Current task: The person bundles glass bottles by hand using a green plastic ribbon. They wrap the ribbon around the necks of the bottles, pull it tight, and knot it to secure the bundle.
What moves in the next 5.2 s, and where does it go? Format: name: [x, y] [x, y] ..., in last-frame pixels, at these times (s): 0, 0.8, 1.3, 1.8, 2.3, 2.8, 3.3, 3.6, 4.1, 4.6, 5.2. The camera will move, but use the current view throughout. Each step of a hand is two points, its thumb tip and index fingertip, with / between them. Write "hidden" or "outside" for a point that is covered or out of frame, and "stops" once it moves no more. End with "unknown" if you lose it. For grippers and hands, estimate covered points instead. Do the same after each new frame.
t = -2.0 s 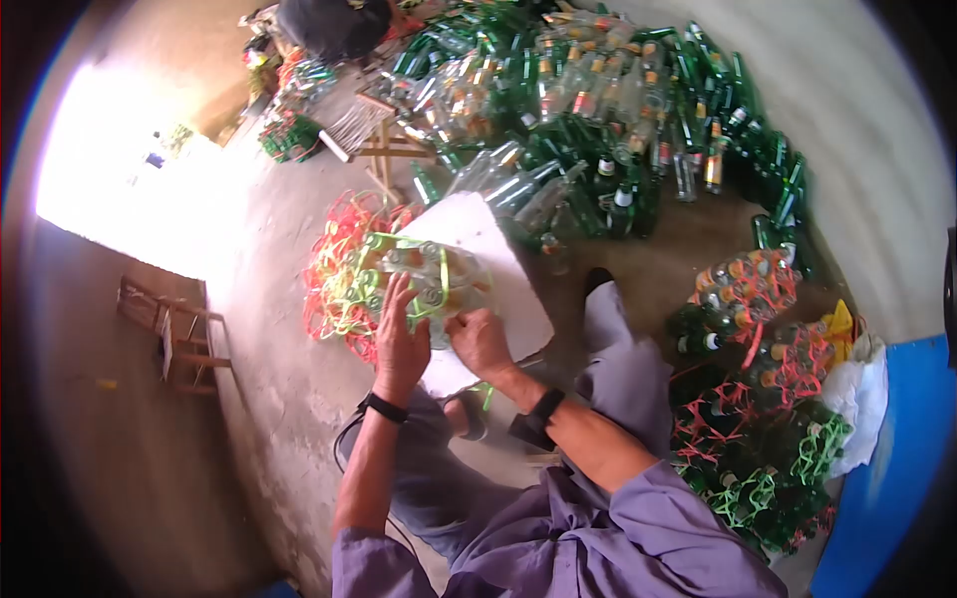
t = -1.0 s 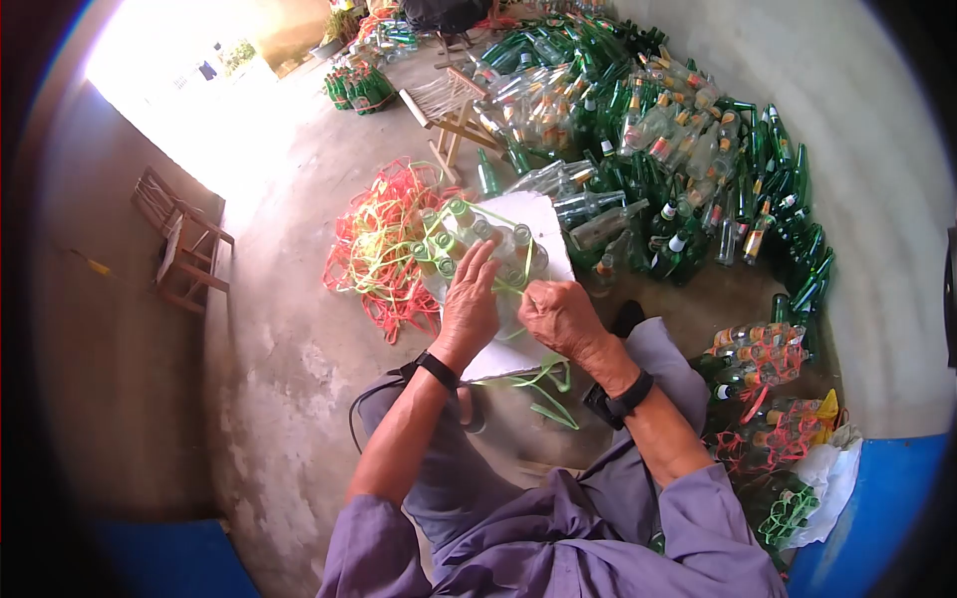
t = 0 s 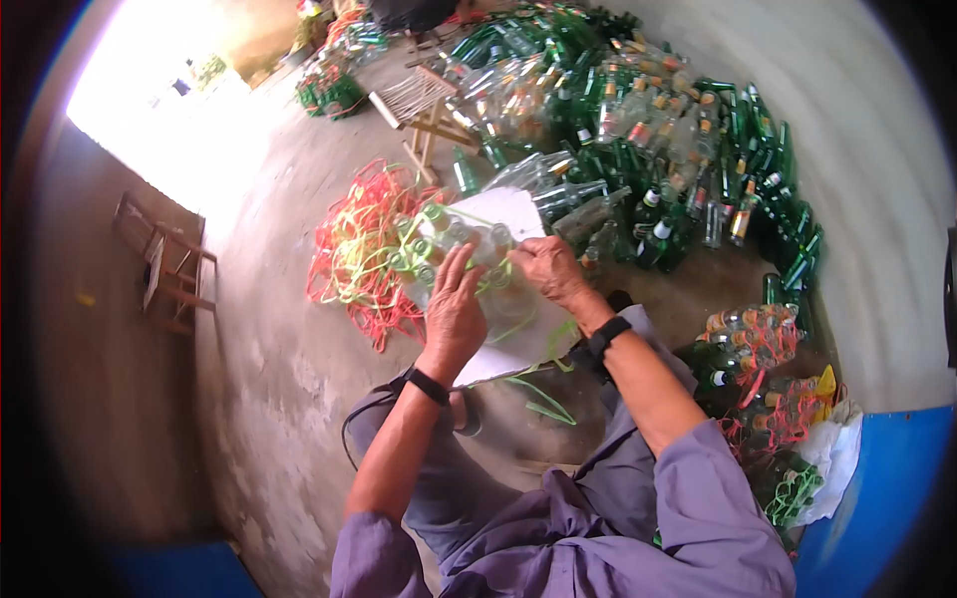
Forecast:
bundle of clear glass bottles: [467, 254] [510, 269] [520, 268] [519, 267] [514, 267] [507, 267] [507, 265] [509, 267] [488, 260] [465, 253] [469, 250]
left hand: [468, 304]/[480, 270] [510, 267]/[508, 259] [508, 262]/[509, 256] [508, 263]/[509, 257] [512, 270]/[518, 252] [512, 281]/[506, 250] [516, 280]/[506, 253] [518, 281]/[507, 257] [509, 301]/[505, 257] [511, 293]/[503, 251] [511, 291]/[506, 255]
right hand: [507, 255]/[518, 261] [507, 263]/[507, 270] [502, 262]/[510, 262] [501, 263]/[500, 266] [504, 262]/[503, 272] [502, 267]/[503, 269] [499, 265]/[500, 267] [497, 268]/[500, 270] [508, 267]/[508, 273] stops

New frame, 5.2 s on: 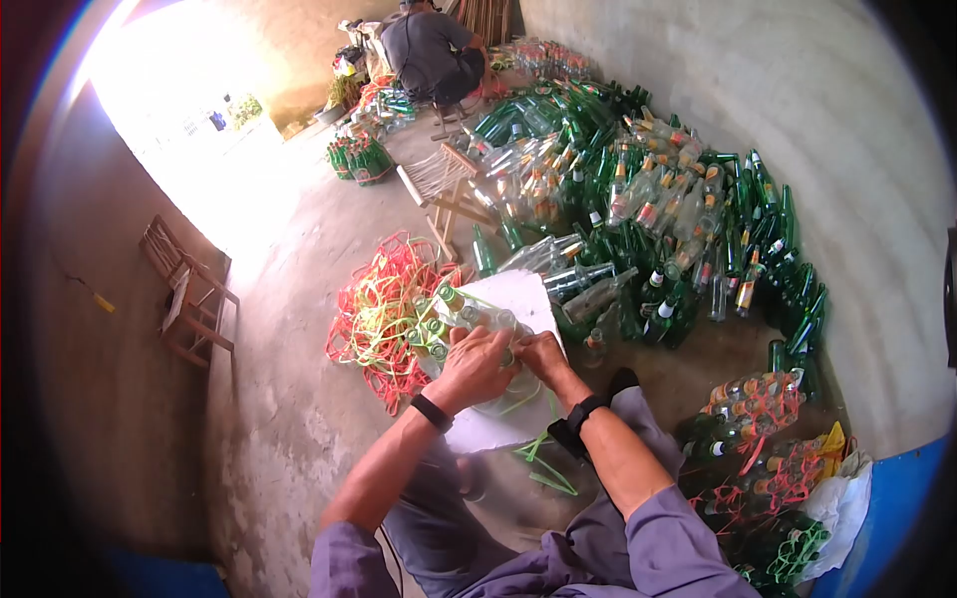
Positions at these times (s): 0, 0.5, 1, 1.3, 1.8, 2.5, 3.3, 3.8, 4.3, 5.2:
left hand: [514, 370]/[511, 338] [515, 370]/[515, 341] [501, 367]/[510, 337] [487, 358]/[507, 338] [488, 346]/[505, 335] [486, 346]/[493, 326] [466, 332]/[469, 321] [454, 333]/[455, 325] [453, 327]/[458, 324] [515, 362]/[505, 336]

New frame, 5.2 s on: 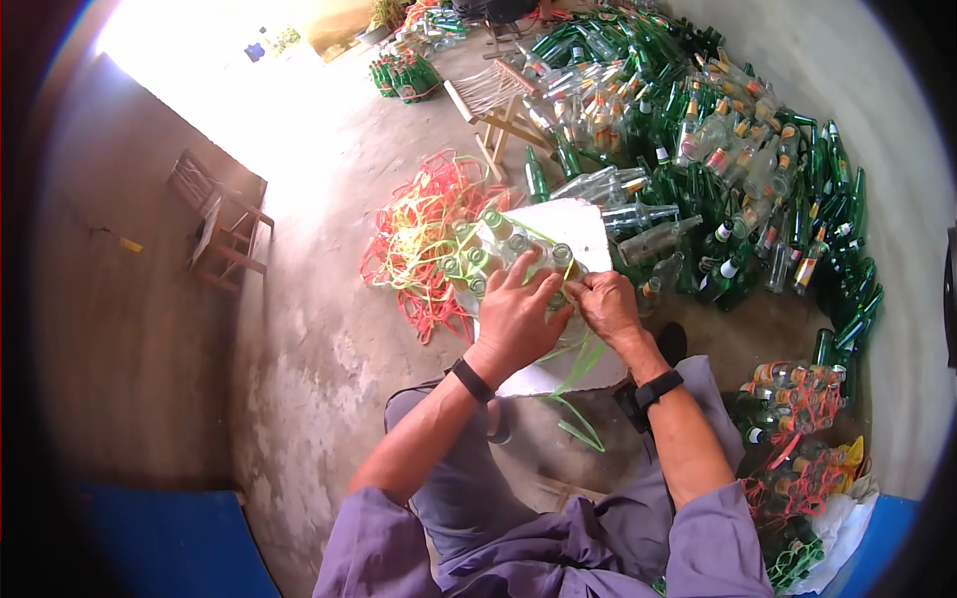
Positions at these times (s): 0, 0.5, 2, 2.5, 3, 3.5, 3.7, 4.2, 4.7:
green plastic ribbon: [570, 281] [578, 281] [562, 276] [564, 279] [555, 282] [552, 259] stops
left hand: [568, 311]/[560, 279] [564, 312]/[557, 281] [521, 348]/[472, 298] [527, 328]/[467, 284] [502, 333]/[463, 277] [516, 284]/[526, 265] [526, 278]/[538, 266] [531, 276]/[536, 264] [509, 261]/[512, 249]
right hand: [567, 284]/[578, 292] [591, 281]/[603, 285] [558, 242]/[564, 256] [561, 248]/[574, 266] [568, 261]/[569, 268] [564, 249]/[564, 254] [551, 253]/[559, 261] [547, 258]/[553, 267] [557, 264]/[565, 271]

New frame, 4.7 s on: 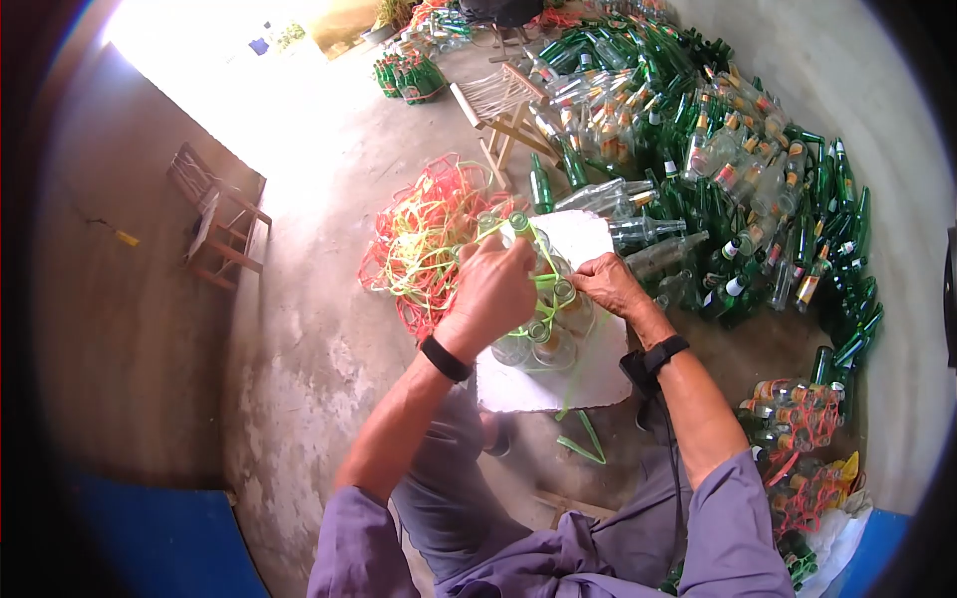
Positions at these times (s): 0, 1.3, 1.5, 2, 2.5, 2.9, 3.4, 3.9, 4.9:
bundle of clear glass bottles: [528, 292] [526, 293] [525, 293] [527, 292] [528, 292] [519, 287] [521, 287] [510, 285] [508, 289]
green plastic ribbon: [559, 277] [551, 279] [551, 278] [559, 278] [567, 282] [577, 285] [587, 279] [589, 281] [609, 317]
left hand: [521, 280]/[525, 267] [465, 253]/[467, 249] [465, 249]/[469, 246] [479, 246]/[479, 245] [482, 240]/[482, 242] [569, 335]/[577, 296] [552, 334]/[572, 315] [522, 332]/[556, 313] [588, 315]/[596, 313]
right hand: [567, 282]/[575, 289] [568, 276]/[579, 283] [567, 274]/[577, 279] [573, 277]/[579, 284] [592, 288]/[599, 299] [592, 286]/[605, 298] [604, 280]/[622, 292] [604, 283]/[620, 296] [629, 285]/[608, 313]

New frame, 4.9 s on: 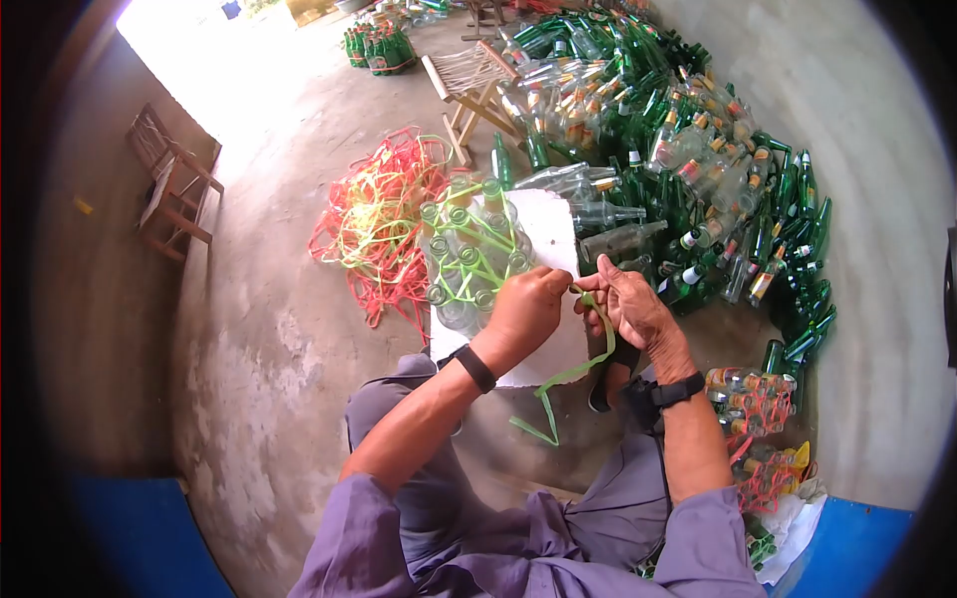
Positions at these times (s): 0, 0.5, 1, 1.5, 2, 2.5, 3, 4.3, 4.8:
green plastic ribbon: [577, 292] [584, 283] [586, 281] [585, 281] [590, 291] [586, 282] [586, 273] [576, 278] [578, 279]
left hand: [555, 289]/[564, 287] [566, 281]/[574, 282] [584, 282]/[580, 283] [581, 280]/[579, 282] [582, 292]/[584, 291] [577, 277]/[580, 278] [580, 286]/[574, 280] [564, 275]/[565, 276] [564, 275]/[566, 275]
right hand: [601, 260]/[576, 288] [593, 285]/[585, 287] [588, 281]/[586, 285] [593, 274]/[590, 281] [597, 286]/[594, 295] [595, 277]/[590, 285] [597, 268]/[592, 274] [584, 279]/[576, 273] [581, 275]/[580, 278]

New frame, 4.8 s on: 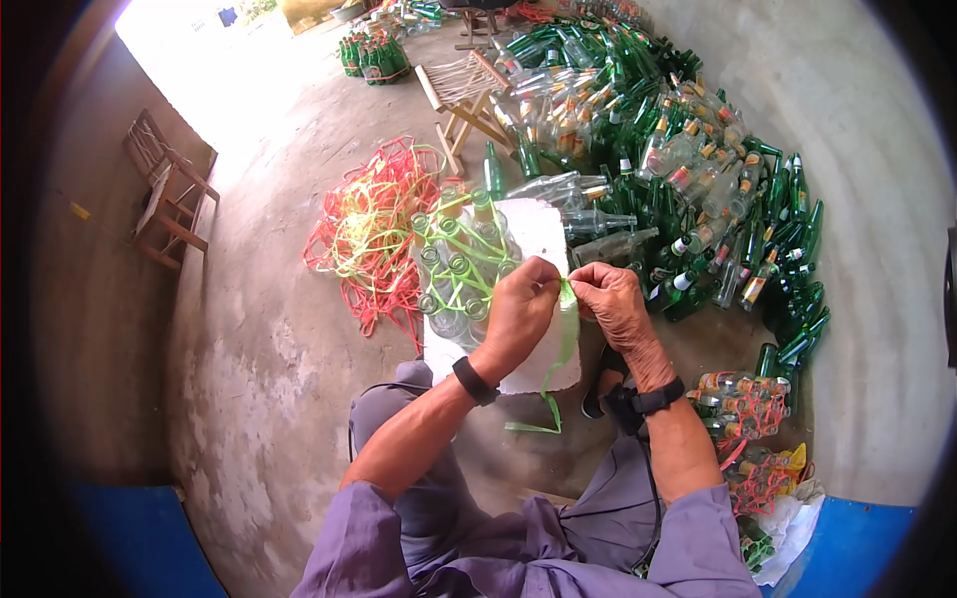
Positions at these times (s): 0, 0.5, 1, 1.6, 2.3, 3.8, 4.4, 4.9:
left hand: [553, 283]/[555, 283] [552, 282]/[558, 275] [554, 285]/[557, 283] [562, 298]/[562, 294] [563, 299]/[566, 300] [561, 296]/[562, 291] stops

